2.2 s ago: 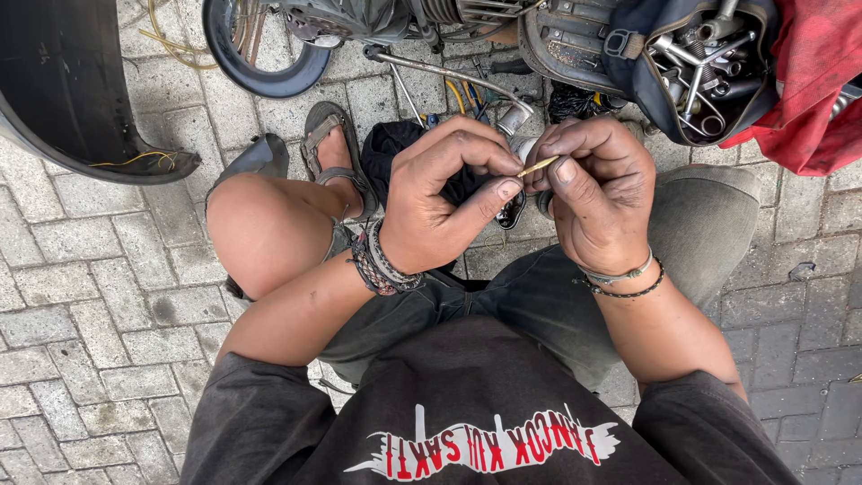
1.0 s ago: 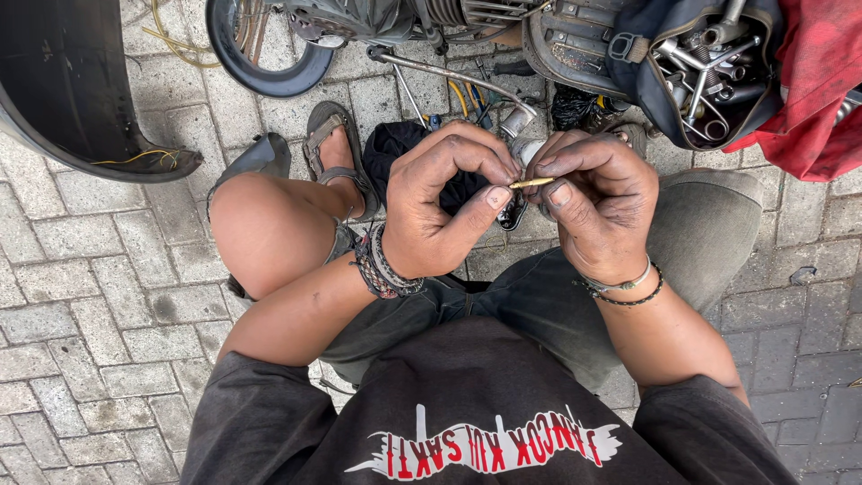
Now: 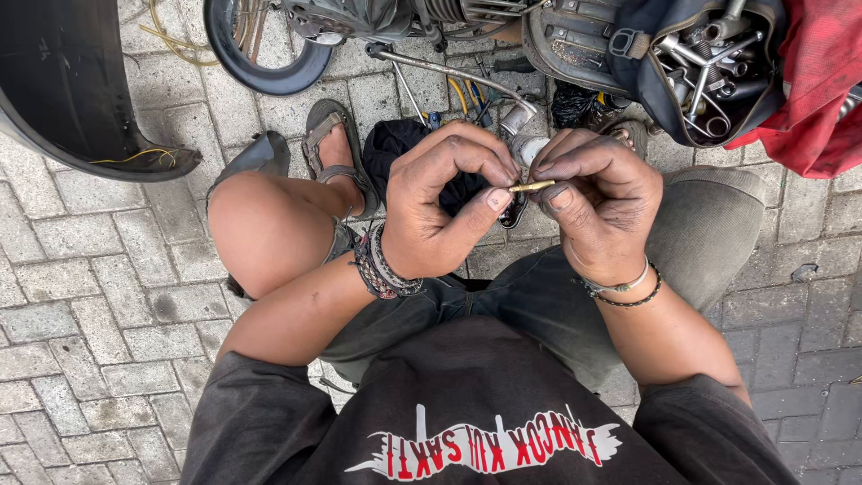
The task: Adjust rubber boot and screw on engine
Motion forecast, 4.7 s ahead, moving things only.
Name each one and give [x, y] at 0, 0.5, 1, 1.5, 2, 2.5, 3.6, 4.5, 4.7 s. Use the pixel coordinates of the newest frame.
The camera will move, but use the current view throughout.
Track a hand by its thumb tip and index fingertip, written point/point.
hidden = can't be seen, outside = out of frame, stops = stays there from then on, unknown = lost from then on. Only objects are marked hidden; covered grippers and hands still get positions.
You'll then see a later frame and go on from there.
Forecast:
small brass screw: [532, 186] [531, 187] [526, 190] [524, 196] [525, 204] [528, 206] hidden hidden hidden
red cloth bag: [820, 85] [820, 85] [820, 85] [820, 85] [820, 85] [820, 85] [820, 85] outside outside
left hand: [506, 185]/[506, 182] [508, 187]/[508, 183] [512, 190]/[513, 181] [520, 198]/[525, 184] [523, 204]/[526, 193] [529, 206]/[533, 196] [618, 60]/[633, 64] [641, 87]/[656, 62] [653, 83]/[662, 60]
right hand: [549, 186]/[546, 174] [549, 185]/[544, 178] [546, 184]/[539, 183] [538, 183]/[525, 187] [535, 184]/[520, 190] [537, 184]/[518, 189] [679, 97]/[686, 79] unknown

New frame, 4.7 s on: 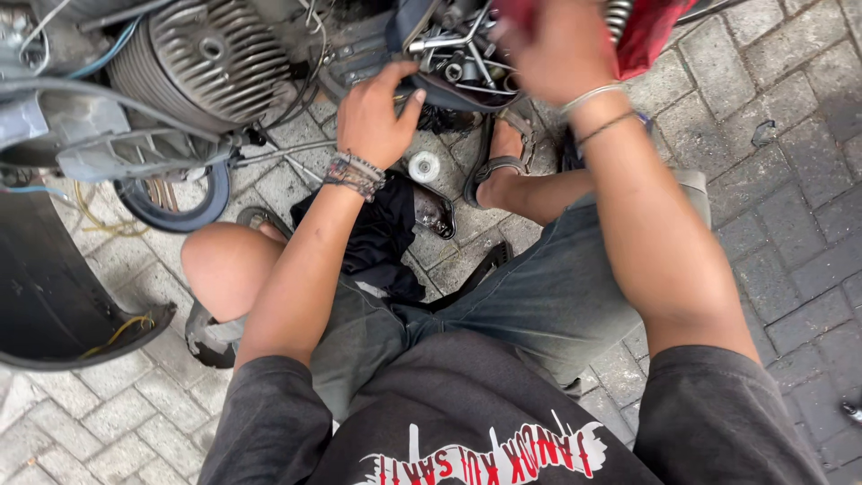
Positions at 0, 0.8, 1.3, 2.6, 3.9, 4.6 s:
small brass screw: hidden hidden hidden [186, 211] [132, 225] [115, 230]
red cloth bag: [638, 24] [637, 6] [598, 17] [437, 13] stops
left hand: [418, 90]/[416, 67] [466, 45]/[462, 7] [468, 18]/outside [220, 214]/[156, 177] [112, 238]/[102, 232] [84, 246]/[91, 241]
right hand: [486, 48]/[509, 32] [502, 38]/outside [476, 106]/[484, 31] [183, 208]/[196, 192] [139, 217]/[162, 208] [127, 222]/[158, 208]

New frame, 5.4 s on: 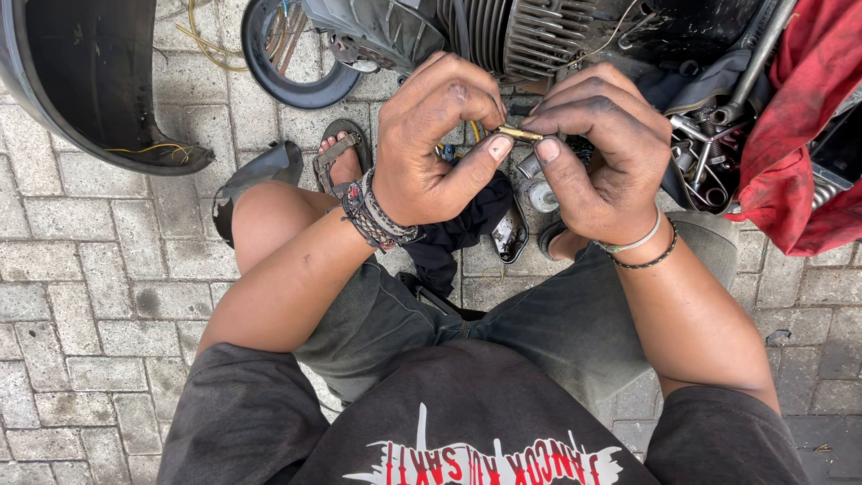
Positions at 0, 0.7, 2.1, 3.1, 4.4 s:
left hand: [506, 131]/[492, 131] [505, 136]/[491, 140] [497, 131]/[494, 151] [508, 130]/[512, 134] [513, 133]/[505, 141]

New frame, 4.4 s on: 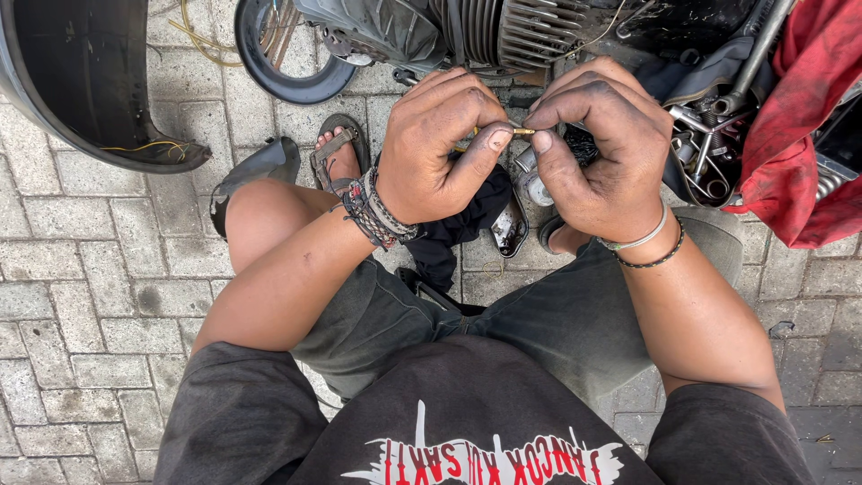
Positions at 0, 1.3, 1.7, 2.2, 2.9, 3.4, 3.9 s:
right hand: [536, 122]/[535, 127] [540, 124]/[538, 124] [539, 125]/[538, 123] [541, 124]/[540, 123] [537, 128]/[539, 125] [538, 119]/[544, 132] [559, 103]/[568, 96]

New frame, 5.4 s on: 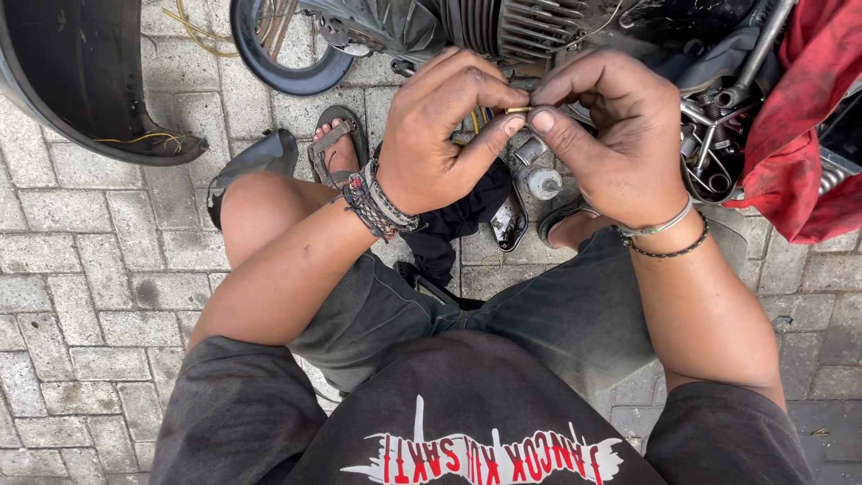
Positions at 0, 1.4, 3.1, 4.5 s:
left hand: [522, 115]/[518, 104] outside outside outside
right hand: [531, 113]/[544, 105] outside outside outside

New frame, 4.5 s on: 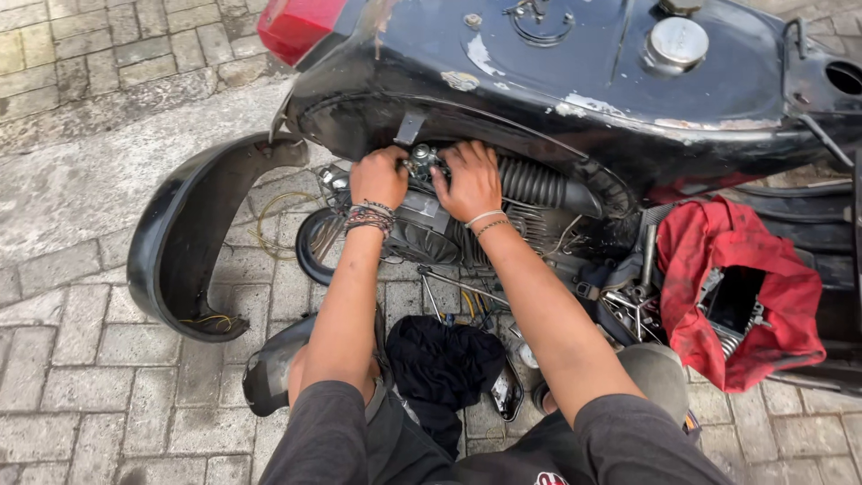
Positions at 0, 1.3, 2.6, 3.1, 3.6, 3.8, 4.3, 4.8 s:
left hand: [402, 168]/[408, 160] [494, 228]/[503, 206] [398, 168]/[403, 162] stops
right hand: [432, 171]/[440, 158] [502, 217]/[507, 201] [425, 162]/[425, 152] [436, 152]/[441, 149] stops

